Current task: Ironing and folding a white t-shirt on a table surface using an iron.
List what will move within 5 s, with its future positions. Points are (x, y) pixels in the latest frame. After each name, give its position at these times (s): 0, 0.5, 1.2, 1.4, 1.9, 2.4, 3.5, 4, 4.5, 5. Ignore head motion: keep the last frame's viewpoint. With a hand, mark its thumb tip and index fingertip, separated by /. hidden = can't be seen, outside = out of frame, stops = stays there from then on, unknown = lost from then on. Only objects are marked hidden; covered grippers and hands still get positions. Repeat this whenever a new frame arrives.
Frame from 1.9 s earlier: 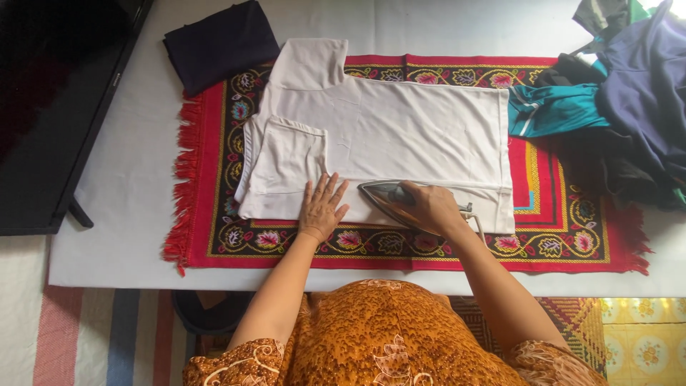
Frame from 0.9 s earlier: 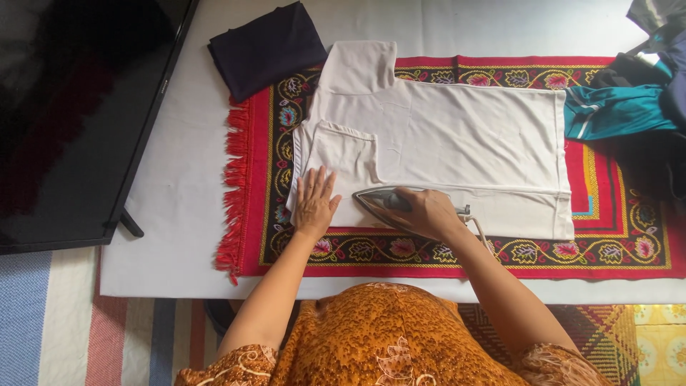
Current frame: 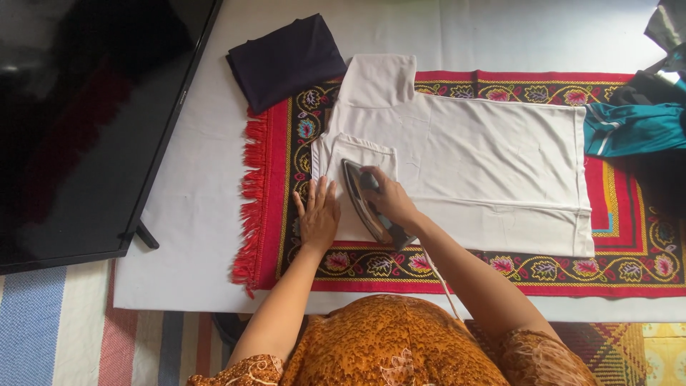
gray corded clothes iron: (376, 203) (382, 195) (387, 194) (373, 205) (372, 192) (405, 216) (464, 227) (526, 239) (528, 238) (538, 241)
left hand: (337, 203)/(332, 182) (337, 203)/(332, 180) (335, 204)/(330, 181) (336, 204)/(329, 181) (337, 205)/(330, 182) (337, 205)/(332, 181) (404, 216)/(396, 189) (410, 224)/(409, 197) stops
right hand: (363, 194)/(363, 170) (375, 176)/(384, 157) (381, 180)/(392, 153) (362, 199)/(363, 168) (359, 179)/(361, 151) (392, 222)/(391, 195) (445, 231)/(457, 218) (510, 244)/(523, 231) (510, 243)/(521, 231) (522, 244)/(533, 231)

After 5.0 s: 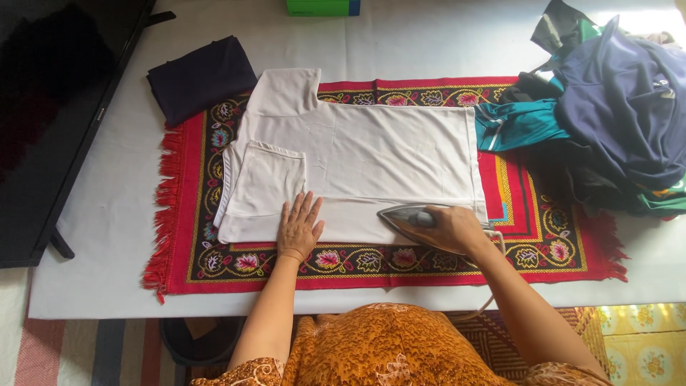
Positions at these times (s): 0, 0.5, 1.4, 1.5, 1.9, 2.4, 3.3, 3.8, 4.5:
gray corded clothes iron: (429, 226) (387, 222) (386, 223) (369, 223) (374, 224) (328, 221) (414, 223) (370, 224) (463, 240)
left hand: (323, 222)/(320, 197) (323, 222)/(320, 197) (320, 222)/(317, 197) (319, 222)/(316, 197) (310, 224)/(307, 199) (285, 223)/(284, 199) (284, 222)/(285, 199) (292, 219)/(291, 197) (325, 224)/(324, 198)
right hand: (414, 230)/(425, 217) (370, 227)/(381, 215) (367, 229)/(381, 219) (351, 227)/(365, 214) (360, 228)/(376, 216) (312, 231)/(327, 216) (406, 228)/(417, 209) (350, 229)/(365, 218) (455, 242)/(462, 224)

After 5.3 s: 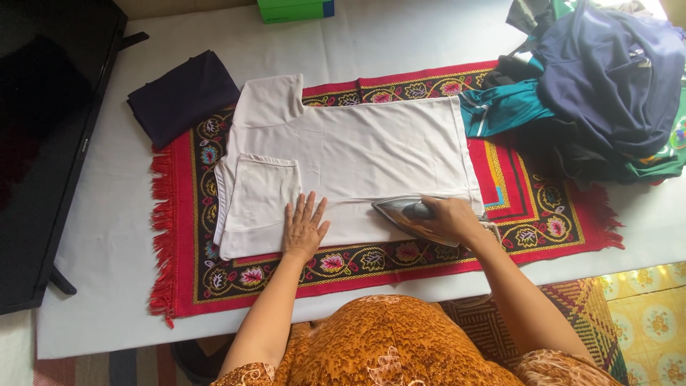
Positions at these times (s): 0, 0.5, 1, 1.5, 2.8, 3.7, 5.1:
white t-shirt: (347, 170) (347, 170) (347, 170) (347, 170) (347, 170) (345, 167) (347, 201)
gray corded clothes iron: (424, 219) (497, 178) (543, 144) (542, 163) (547, 160) stops
left hand: (329, 223)/(325, 198) (328, 223)/(325, 197) (328, 222)/(324, 197) (327, 222)/(323, 197) (316, 221)/(311, 196) (248, 122)/(239, 111) (236, 202)/(232, 198)
right hand: (414, 224)/(426, 208) (500, 182)/(506, 172) (546, 149)/(563, 150) (549, 172)/(559, 170) (463, 194)/(462, 181) (437, 108)/(430, 94) (463, 175)/(461, 173)

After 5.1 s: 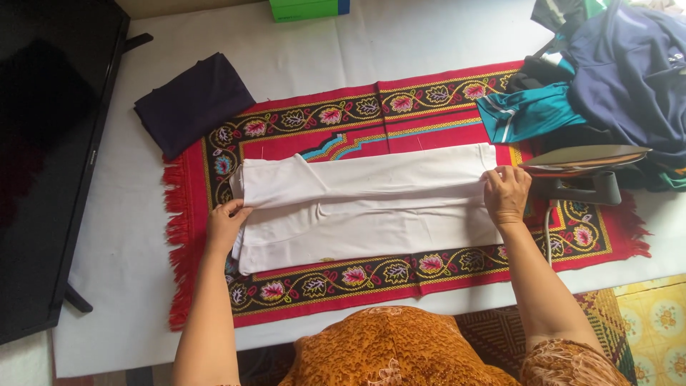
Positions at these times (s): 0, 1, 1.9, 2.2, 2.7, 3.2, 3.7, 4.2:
white t-shirt: (367, 209) (379, 203) (377, 200) (377, 200) (383, 197) (381, 199) stops
left hand: (251, 209)/(246, 204) (270, 193)/(256, 176) (252, 182)/(248, 179) (268, 173)/(267, 174) (255, 173)/(244, 163) (256, 165)/(247, 165) (248, 166)/(244, 157) (344, 202)/(346, 194)
right hand: (487, 180)/(485, 178) (325, 191)/(323, 185) (359, 189)/(360, 187) (399, 182)/(401, 182) (429, 175)/(429, 175) (428, 151)/(430, 149) (463, 155)/(463, 142) (508, 178)/(519, 184)

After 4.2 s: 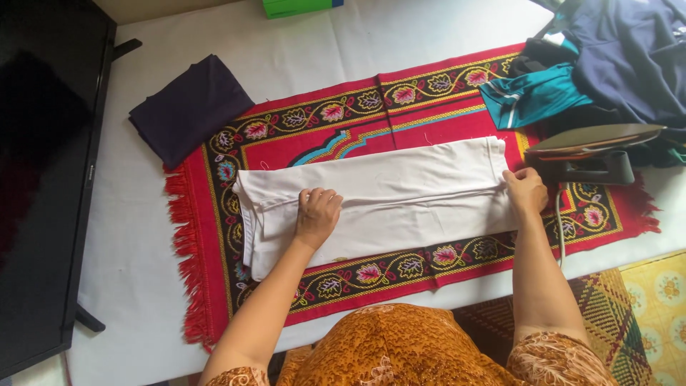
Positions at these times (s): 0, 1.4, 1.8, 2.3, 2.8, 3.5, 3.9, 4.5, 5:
white t-shirt: (375, 205) (374, 206) (374, 206) (367, 209) (359, 206) (323, 213) (318, 205) stops
left hand: (340, 208)/(342, 199) (359, 222)/(359, 195) (359, 222)/(358, 195) (342, 222)/(337, 197) (295, 204)/(291, 193) (260, 205)/(285, 200) (283, 216)/(284, 207) (270, 221)/(236, 219) (281, 224)/(258, 225)
right hand: (506, 172)/(516, 177) (460, 170)/(465, 144) (469, 162)/(494, 138) (475, 179)/(497, 182) (461, 176)/(465, 165) (299, 202)/(295, 173) (352, 168)/(345, 157) (371, 159)/(379, 147) (365, 154)/(370, 154)

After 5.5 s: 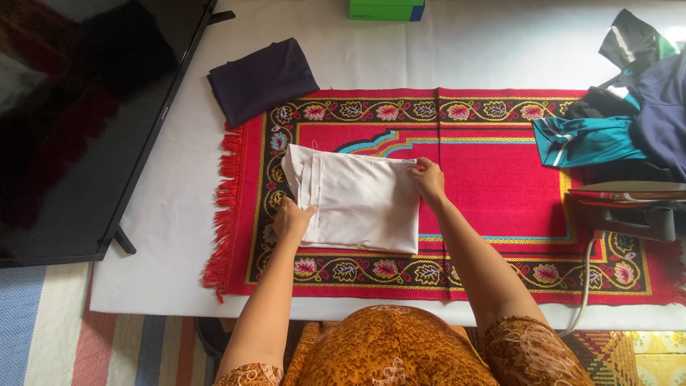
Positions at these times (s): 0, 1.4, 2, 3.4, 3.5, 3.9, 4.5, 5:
white t-shirt: (354, 200) (398, 161) (391, 158) (386, 177) (387, 177) (388, 179) (389, 179) (387, 215)
left hand: (316, 208)/(288, 202) (352, 113)/(361, 81) (388, 224)/(368, 219) (347, 231)/(340, 235) (348, 234)/(340, 239) (351, 244)/(342, 246) (351, 243)/(356, 239) (345, 276)/(344, 273)
right hand: (410, 168)/(412, 163) (453, 205)/(458, 197) (457, 193)/(456, 196) (431, 219)/(439, 220) (435, 220)/(442, 222) (441, 220)/(447, 221) (439, 240)/(430, 232) (438, 271)/(444, 268)

